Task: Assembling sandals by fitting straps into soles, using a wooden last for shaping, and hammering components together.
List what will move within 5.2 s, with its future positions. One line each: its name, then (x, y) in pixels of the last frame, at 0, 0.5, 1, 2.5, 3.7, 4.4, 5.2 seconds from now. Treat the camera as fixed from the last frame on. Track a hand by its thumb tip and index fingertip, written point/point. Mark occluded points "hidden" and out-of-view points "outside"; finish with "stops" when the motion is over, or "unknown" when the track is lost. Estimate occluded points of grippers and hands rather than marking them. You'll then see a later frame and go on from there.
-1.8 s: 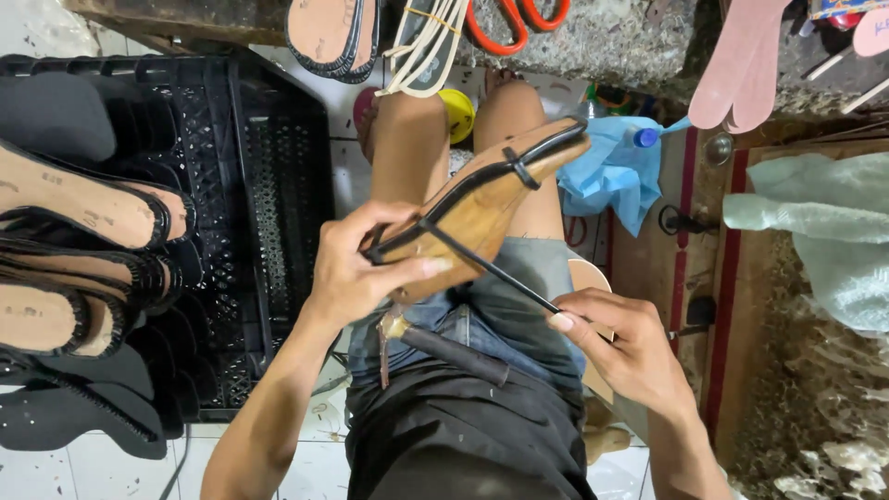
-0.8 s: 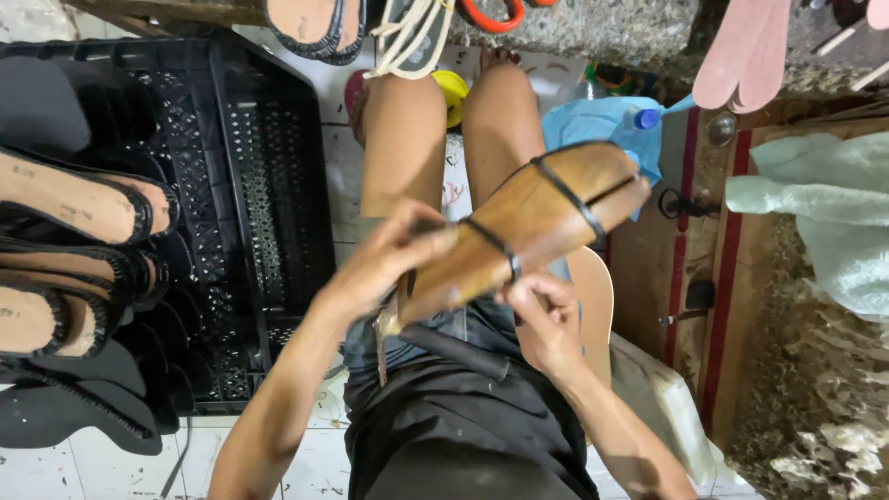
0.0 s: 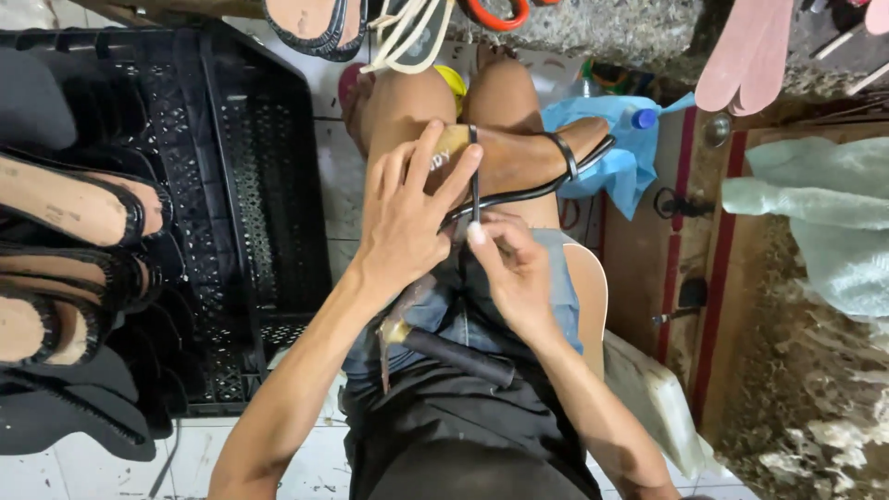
wooden last with sandal sole: (497, 167) (489, 162) (493, 165) (498, 166) (518, 221) (516, 221) (515, 177)
black sandal strap: (475, 187) (471, 187) (474, 191) (478, 188) (525, 277) (520, 255) (492, 196)
left hand: (450, 209)/(478, 149) (443, 205)/(465, 142) (439, 208)/(454, 139) (435, 211)/(453, 142) (473, 262)/(508, 225) (464, 263)/(487, 228) (471, 214)/(458, 176)
right hand: (479, 228)/(473, 235) (476, 231)/(472, 247) (480, 237)/(474, 248) (484, 243)/(482, 255) (557, 277)/(530, 289) (543, 288)/(535, 310) (494, 198)/(481, 219)

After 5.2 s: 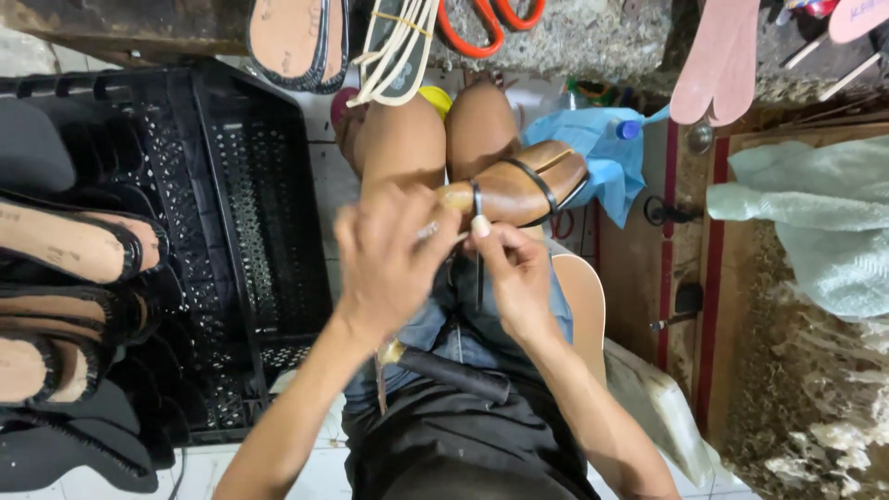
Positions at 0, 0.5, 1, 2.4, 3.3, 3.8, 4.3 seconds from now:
wooden last with sandal sole: (497, 197) (490, 192) (479, 178) (476, 177) (484, 173) (523, 239) (502, 252)
black sandal strap: (478, 215) (469, 213) (462, 206) (456, 193) (443, 200) (507, 330) (494, 338)
left hand: (457, 235)/(442, 199) (434, 234)/(465, 187) (428, 236)/(463, 168) (427, 235)/(451, 160) (447, 247)/(443, 148) (487, 326)/(476, 251) (490, 344)/(469, 266)
right hand: (480, 218)/(468, 238) (470, 236)/(464, 247) (478, 247)/(473, 265) (447, 226)/(445, 236) (475, 224)/(527, 170) (545, 313)/(541, 251) (529, 327)/(542, 244)

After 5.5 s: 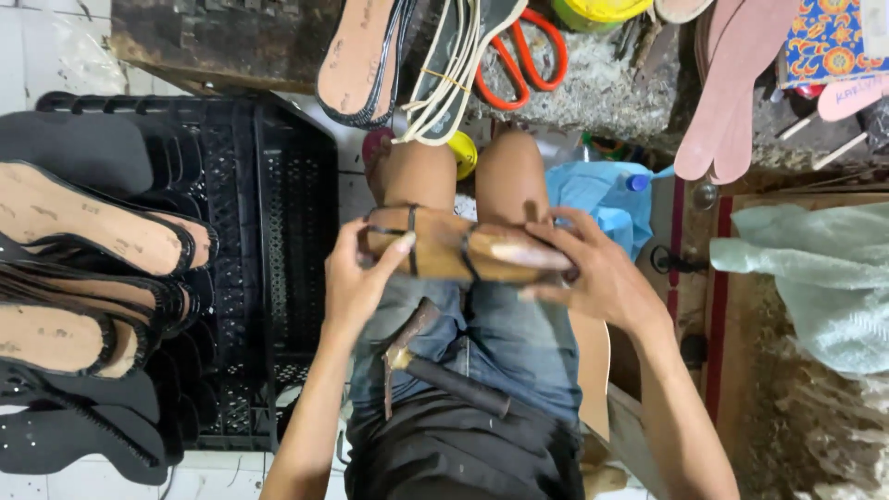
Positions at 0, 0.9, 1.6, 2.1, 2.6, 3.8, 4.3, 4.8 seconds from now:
wooden last with sandal sole: (465, 250) (460, 225) (455, 208) (455, 208) (455, 208) (468, 266) (501, 233) (494, 222)
black sandal strap: (467, 256) hidden (456, 206) (456, 206) (456, 206) (462, 262) hidden hidden
black sandal strap: hidden hidden hidden hidden outside (576, 373) (567, 361) (542, 332)
left hand: (411, 245)/(370, 213) (487, 254)/(473, 204) (370, 37)/(377, 25) unknown
right hand: (531, 298)/(529, 231) outside outside outside (542, 141)/(535, 136) (564, 334)/(549, 324) (559, 308)/(538, 324) (528, 280)/(522, 287)

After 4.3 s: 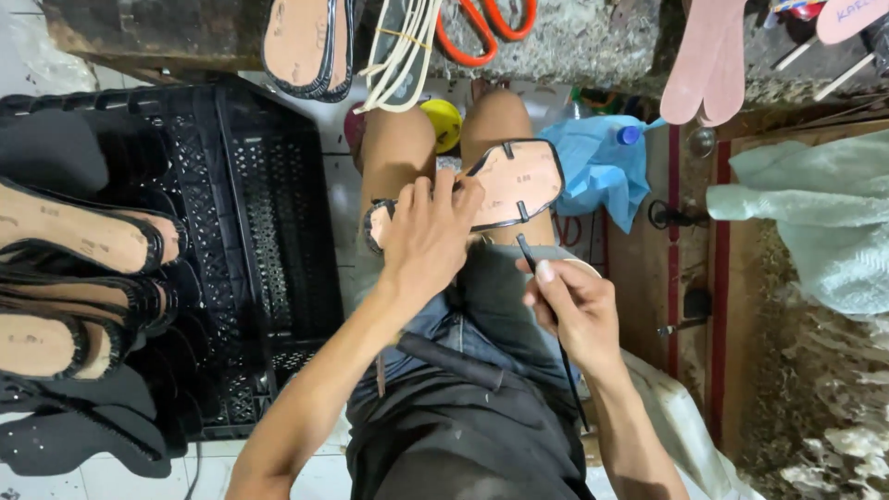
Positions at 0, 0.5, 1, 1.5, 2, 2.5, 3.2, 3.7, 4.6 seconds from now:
wooden last with sandal sole: (472, 194) (467, 184) (469, 188) (473, 178) (466, 171) (465, 243) (476, 286) (492, 214) (464, 199)
black sandal strap: hidden hidden hidden hidden hidden (443, 270) (467, 315) (480, 212) hidden
black sandal strap: (553, 322) (527, 295) (519, 281) (520, 286) (501, 255) (487, 280) (476, 300) (492, 249) (463, 235)
left hand: (460, 216)/(463, 185) (443, 236)/(460, 185) (449, 220)/(463, 204) (449, 214)/(481, 202) (443, 216)/(468, 197) (438, 296)/(429, 218) (432, 319)/(438, 256) (473, 272)/(491, 243) (455, 242)/(464, 187)
right hand: (542, 267)/(522, 286) (509, 243)/(504, 251) (489, 230)/(490, 232) (490, 229)/(490, 230) (509, 282)/(503, 291) (537, 324)/(525, 329) (505, 333)/(502, 341) (492, 261)/(483, 276) (470, 265)/(464, 279)

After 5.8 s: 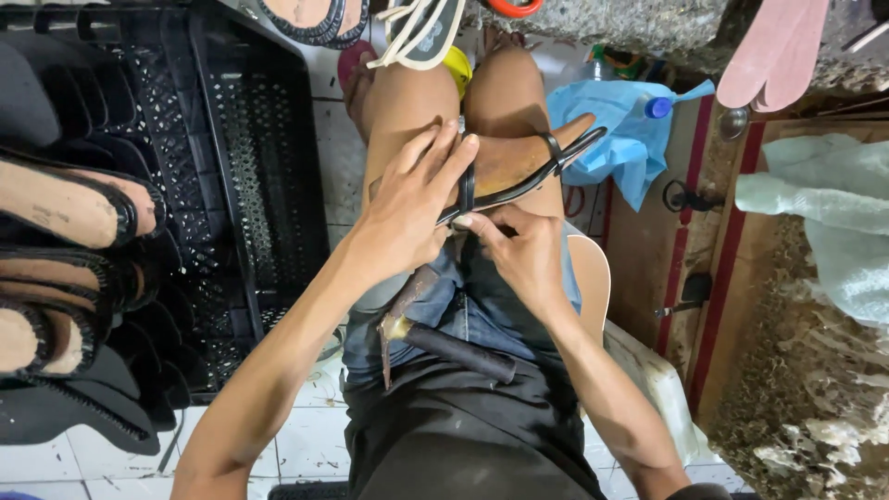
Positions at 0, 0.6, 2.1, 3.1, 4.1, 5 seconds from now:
black sandal strap: (469, 187) (467, 175) (451, 150) (455, 163) hidden hidden
black-handled hammer: (444, 347) (444, 347) (519, 246) (580, 262) (634, 180) (436, 347)
left hand: (446, 226)/(473, 141) (449, 214)/(468, 132) (413, 215)/(421, 154) (415, 211)/(423, 149) (457, 195)/(496, 119) (471, 237)/(490, 123)
right hand: (468, 217)/(483, 227) (453, 211)/(476, 158) (505, 263)/(512, 264) (574, 263)/(589, 268) (615, 205)/(589, 223) (463, 330)/(475, 281)

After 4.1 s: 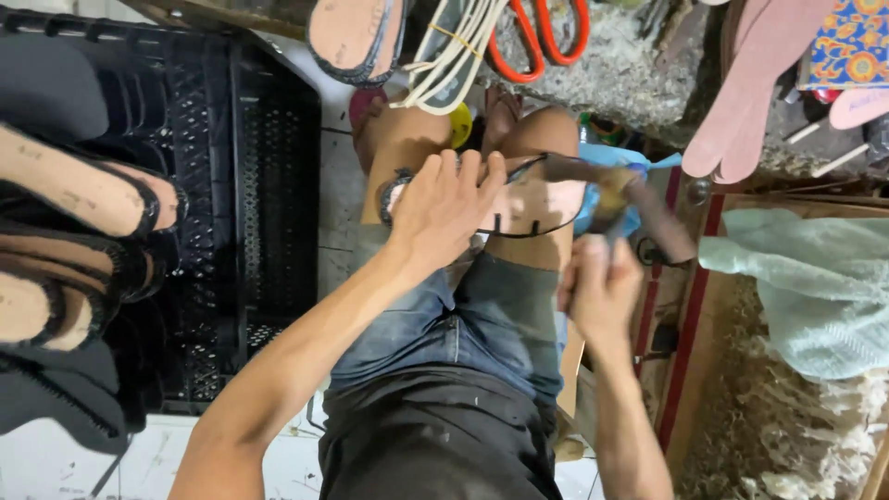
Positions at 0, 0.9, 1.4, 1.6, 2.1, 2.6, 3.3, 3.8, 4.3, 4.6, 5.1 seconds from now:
wooden last with sandal sole: (493, 199) (501, 206) (428, 239) (457, 241) (457, 205) (457, 191) (465, 172) (457, 177) (451, 187) (468, 200) (482, 195)
black sandal strap: hidden hidden (423, 263) (445, 251) hidden hidden hidden hidden hidden hidden (469, 186)
black sandal strap: hidden hidden (446, 278) (466, 261) hidden hidden hidden hidden hidden hidden (481, 179)
black-handled hammer: (611, 222) (427, 354) (436, 345) stops
left hand: (454, 224)/(497, 160) (467, 259)/(494, 160) (388, 214)/(437, 166) (374, 210)/(357, 183) (497, 247)/(479, 179) (495, 219)/(472, 178) (507, 201)/(479, 158) (509, 205)/(477, 160) (497, 225)/(472, 165) (507, 223)/(483, 174) (470, 229)/(493, 216)
right hand: (595, 244)/(571, 259) (448, 347)/(464, 304) (451, 331)/(488, 283) (514, 310)/(521, 245) (414, 363)/(418, 321) (426, 318)/(428, 276) outside unknown

